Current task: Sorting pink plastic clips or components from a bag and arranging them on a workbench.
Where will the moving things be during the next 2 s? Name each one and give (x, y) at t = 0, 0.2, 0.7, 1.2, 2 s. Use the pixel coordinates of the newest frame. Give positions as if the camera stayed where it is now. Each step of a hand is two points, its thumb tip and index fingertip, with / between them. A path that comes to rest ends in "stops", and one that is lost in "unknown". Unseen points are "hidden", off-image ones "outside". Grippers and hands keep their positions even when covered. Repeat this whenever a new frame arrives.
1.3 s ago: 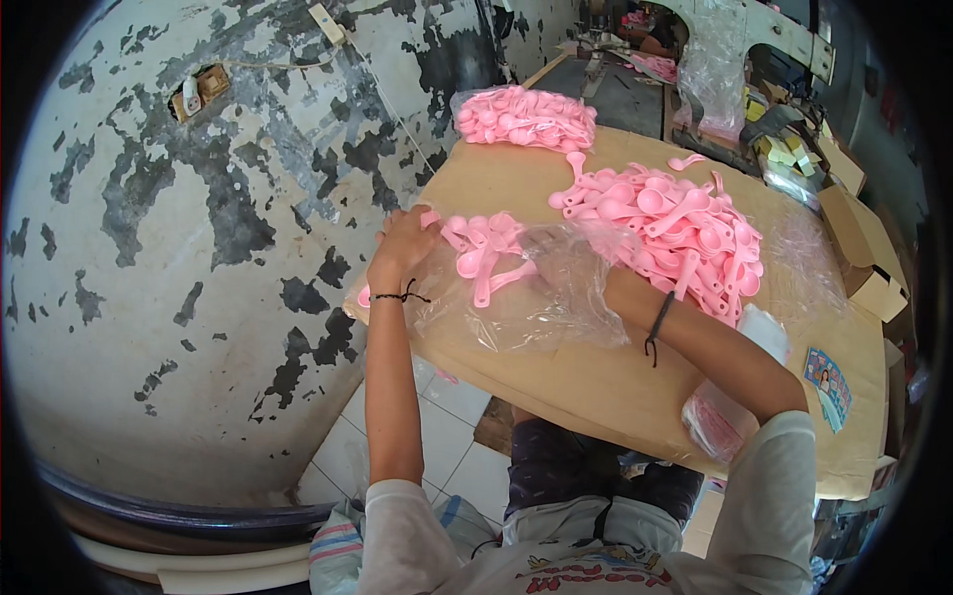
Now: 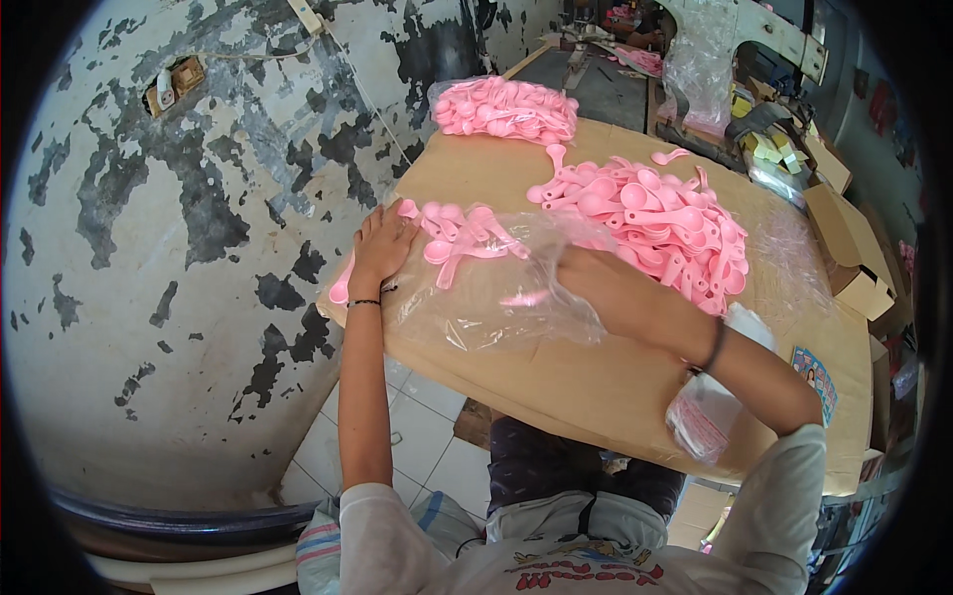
handful of pink plastic spoons: (484, 229) (475, 231) (586, 267) (646, 263) (693, 227)
right hand: (571, 290)/(559, 276) (509, 270)/(499, 258) (620, 288)/(614, 274) (661, 273)/(644, 263) (705, 241)/(684, 206)

